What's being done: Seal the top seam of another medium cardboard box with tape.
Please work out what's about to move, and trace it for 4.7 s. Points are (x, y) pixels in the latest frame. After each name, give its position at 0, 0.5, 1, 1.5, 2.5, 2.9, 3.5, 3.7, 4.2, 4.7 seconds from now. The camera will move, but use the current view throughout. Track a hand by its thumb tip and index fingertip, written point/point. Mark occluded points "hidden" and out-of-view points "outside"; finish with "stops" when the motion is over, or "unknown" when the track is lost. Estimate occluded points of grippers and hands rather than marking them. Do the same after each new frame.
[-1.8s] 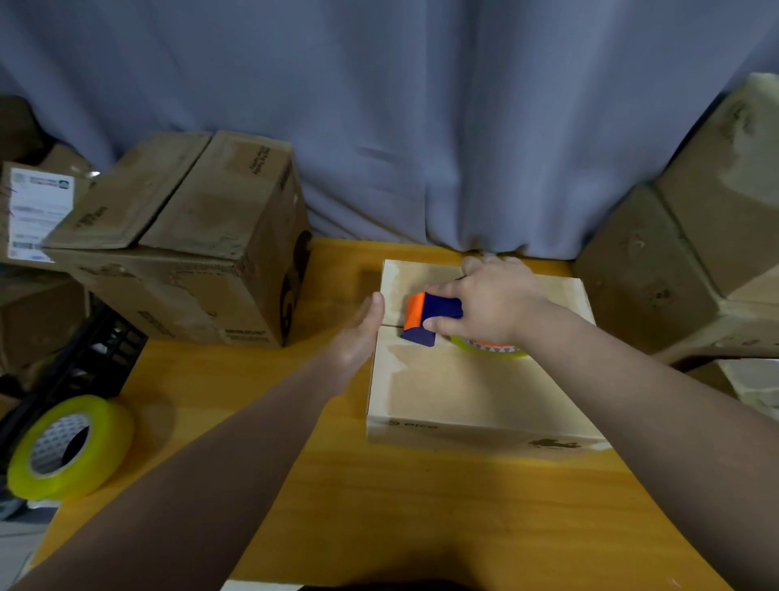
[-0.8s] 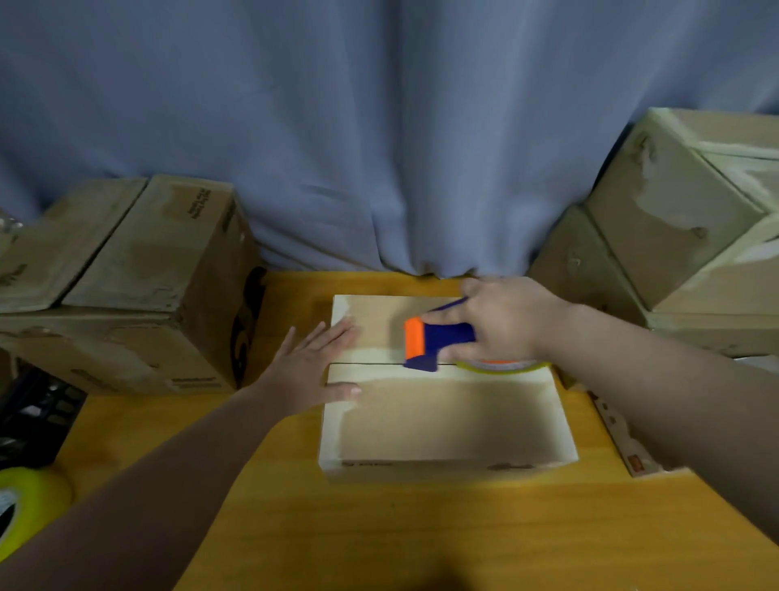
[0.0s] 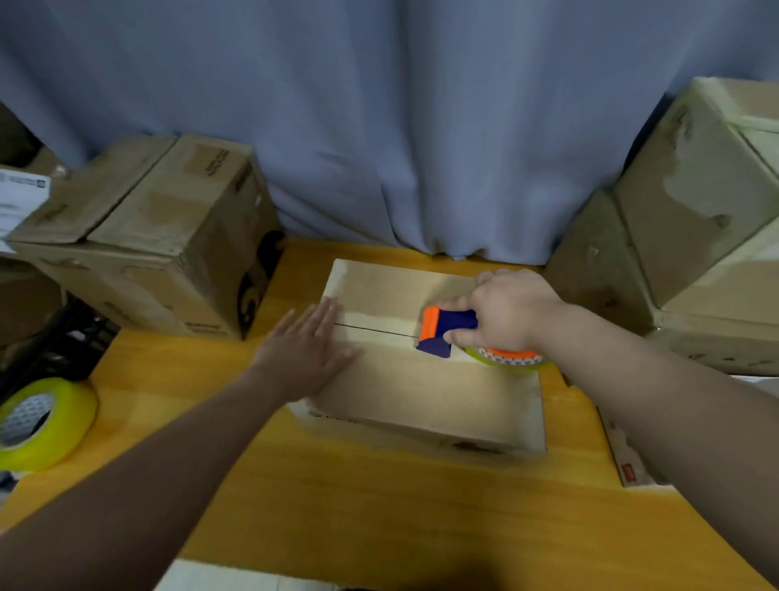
light brown medium cardboard box: (426, 359) (401, 351) (349, 320) (349, 321) (364, 325) (364, 325) (364, 328) (364, 326) (359, 324) (363, 320)
blue and orange tape dispenser with tape roll: (477, 338) (446, 327) (414, 286) (459, 313) (513, 328) (518, 331) (605, 343) (603, 353) (594, 352) (592, 376)
left hand: (358, 348)/(339, 297) (400, 358)/(373, 298) (346, 323)/(330, 268) (414, 338)/(394, 282) (436, 348)/(408, 287) (478, 367)/(439, 294) (470, 357)/(465, 302) (461, 363)/(420, 293) (463, 331)/(458, 290) (475, 337)/(456, 293)
right hand: (438, 326)/(427, 288) (406, 318)/(401, 287) (382, 283)/(374, 247) (424, 303)/(419, 267) (480, 330)/(462, 278) (483, 331)/(463, 279) (562, 334)/(534, 281) (561, 344)/(536, 289) (564, 356)/(546, 296) (580, 369)/(553, 339)

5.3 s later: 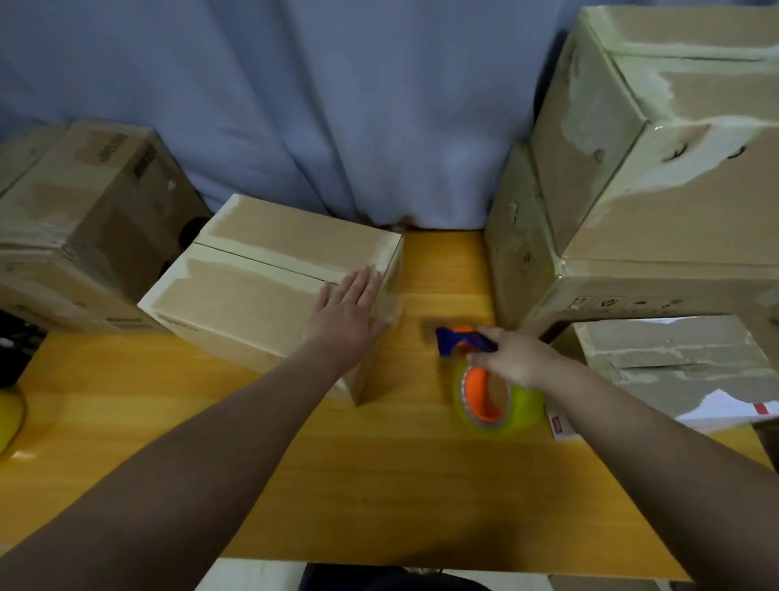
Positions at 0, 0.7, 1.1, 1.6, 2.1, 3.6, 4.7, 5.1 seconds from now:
light brown medium cardboard box: (280, 292) (313, 297) (313, 296) (314, 297) (314, 292) (329, 276) (327, 326) (359, 304)
blue and orange tape dispenser with tape roll: (489, 380) (473, 407) stops
left hand: (390, 310)/(375, 267) (385, 357)/(390, 305) (378, 356)/(391, 303) (383, 355)/(381, 296) (385, 333)/(377, 288) (351, 367)/(354, 306) (352, 414)/(354, 358) (365, 379)/(384, 343)
right hand: (464, 351)/(478, 332) (417, 332)/(412, 325) (400, 371)/(406, 377) (403, 358)/(414, 364) (390, 358)/(394, 366) (373, 342)/(372, 286) (392, 398)/(374, 362) (468, 359)/(491, 323)

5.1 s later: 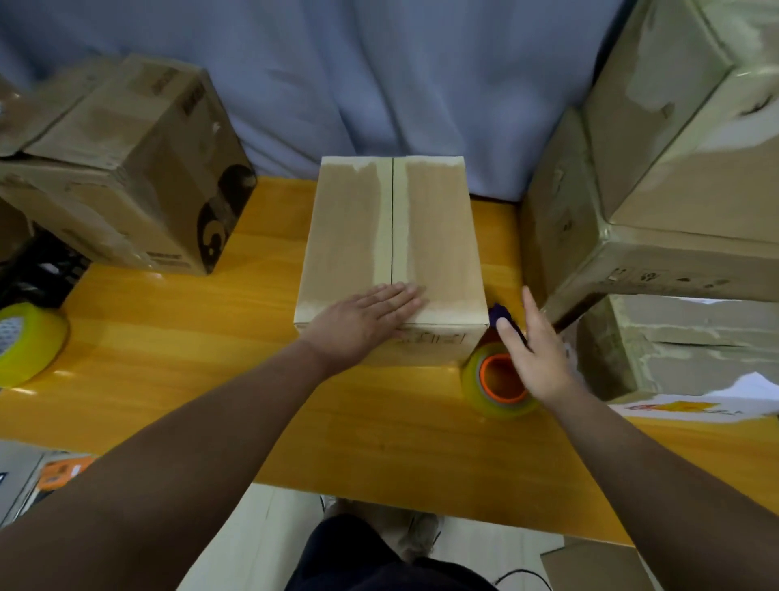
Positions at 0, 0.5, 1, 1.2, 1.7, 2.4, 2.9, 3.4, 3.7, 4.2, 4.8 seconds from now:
light brown medium cardboard box: (392, 258) (395, 233) stops
blue and orange tape dispenser with tape roll: (502, 368) (512, 360) (507, 268) (493, 262) (483, 272) (400, 272) (394, 284) (382, 265) (375, 263) stops
left hand: (396, 325)/(416, 294) (403, 309)/(402, 259) (474, 151)/(472, 239) (458, 164)/(451, 234) (440, 200)/(441, 220) (342, 181)/(330, 211) (252, 250)/(244, 270) (276, 261)/(247, 284) (270, 265)/(241, 283) (271, 267)/(245, 285) (305, 288)/(286, 317)
right hand: (498, 319)/(524, 287) (528, 362)/(553, 334) (529, 265)/(528, 202) (512, 257)/(514, 194) (492, 265)/(495, 211) (382, 274)/(357, 155) (366, 296)/(334, 220) (361, 275)/(317, 240) (360, 278)/(314, 243) (353, 282)/(313, 246) (361, 285)/(314, 248)

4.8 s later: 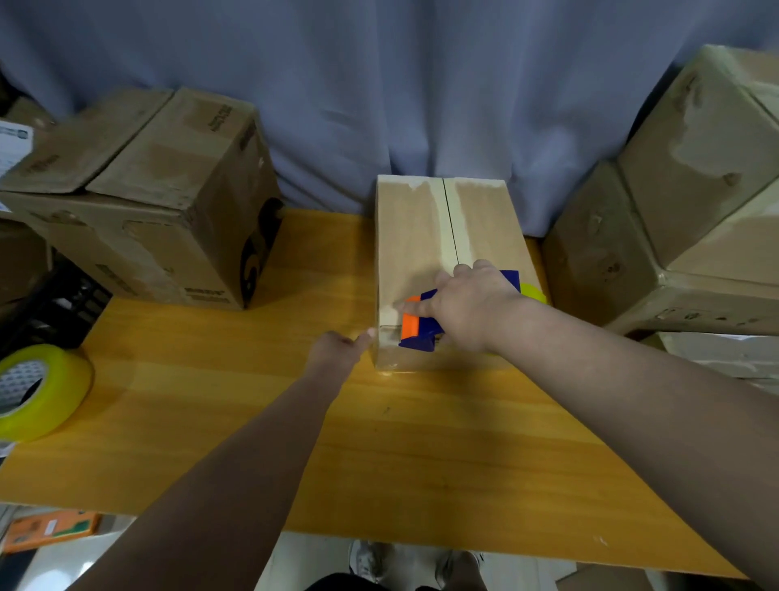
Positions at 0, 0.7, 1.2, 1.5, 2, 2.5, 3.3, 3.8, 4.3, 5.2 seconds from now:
light brown medium cardboard box: (449, 271) (449, 271) (448, 271) (448, 271) (448, 272) (449, 272) (451, 272) (451, 271) (438, 271) (429, 274)
blue and orange tape dispenser with tape roll: (466, 312) (467, 312) (467, 312) (468, 314) (469, 316) (469, 317) (538, 318) (531, 311) (498, 319) (566, 343)
left hand: (369, 327)/(353, 357) (344, 317)/(360, 318) (369, 339)/(379, 290) (391, 344)/(400, 280) (387, 337)/(397, 321) (382, 344)/(390, 308) (381, 334)/(392, 312) (384, 341)/(388, 307) (396, 350)/(405, 303) (409, 357)/(405, 293)
right hand: (447, 328)/(396, 291) (446, 328)/(395, 290) (438, 329)/(395, 293) (435, 328)/(393, 292) (435, 330)/(395, 288) (436, 330)/(394, 288) (513, 334)/(460, 295) (506, 325)/(451, 291) (467, 326)/(432, 297) (538, 352)/(489, 308)

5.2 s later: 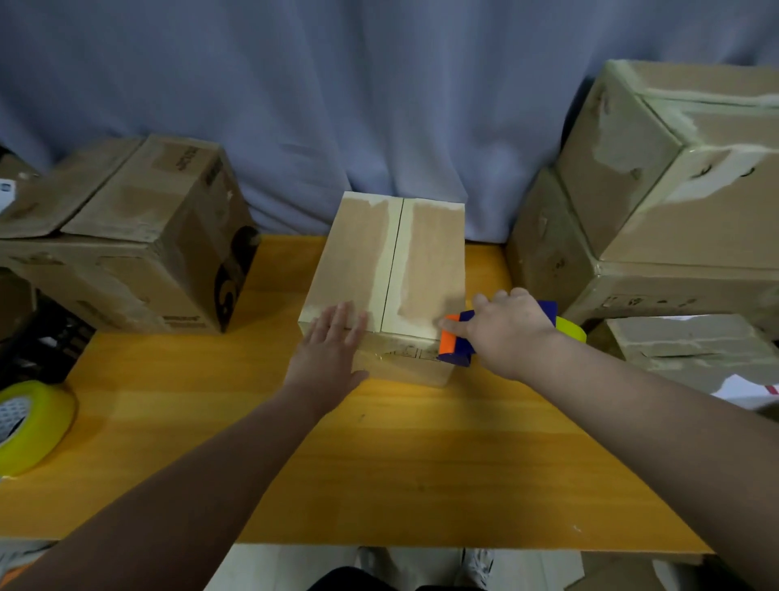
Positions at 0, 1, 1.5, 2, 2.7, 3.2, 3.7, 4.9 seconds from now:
light brown medium cardboard box: (389, 284) (394, 284) (401, 289) (398, 285) (403, 284) (403, 282) (407, 281) (401, 281)
blue and orange tape dispenser with tape roll: (509, 334) (509, 328) (611, 345) (611, 352) (580, 384) (571, 438) (533, 402) (540, 397)
left hand: (370, 361)/(361, 302) (424, 367)/(424, 308) (450, 378)/(451, 316) (472, 362)/(472, 311) (477, 352)/(469, 310) (489, 362)/(465, 311) (497, 359)/(465, 310) (439, 369)/(455, 318)
right hand: (484, 345)/(438, 309) (478, 341)/(440, 304) (568, 360)/(527, 311) (569, 362)/(533, 315) (567, 385)/(542, 358) (545, 414)/(558, 364) (534, 380)/(543, 376) (474, 370)/(488, 371)

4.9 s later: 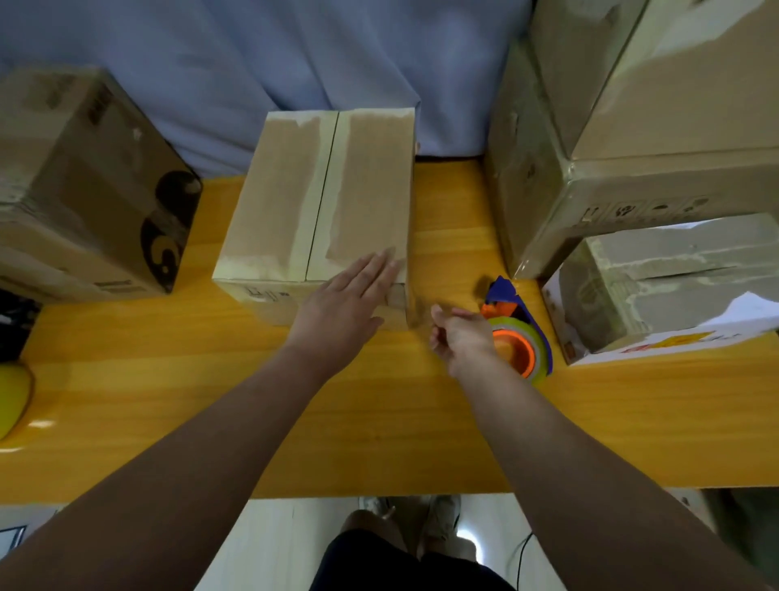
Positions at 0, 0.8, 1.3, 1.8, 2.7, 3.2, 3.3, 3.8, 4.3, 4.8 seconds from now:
left hand: (381, 317)/(392, 255) (388, 308)/(393, 246) (362, 304)/(369, 243) (356, 303)/(364, 246) (357, 300)/(364, 247) (351, 296)/(364, 254) (335, 288)/(361, 251) (251, 319)/(246, 259) (255, 287)/(273, 250) (266, 303)/(265, 249)
right hand: (430, 312)/(447, 311) (407, 323)/(408, 277) (389, 312)/(410, 236) (387, 293)/(368, 252) (368, 306)/(404, 265) (390, 292)/(369, 249) (401, 300)/(378, 278) (380, 314)/(383, 274) (267, 285)/(278, 233) (265, 300)/(276, 231)

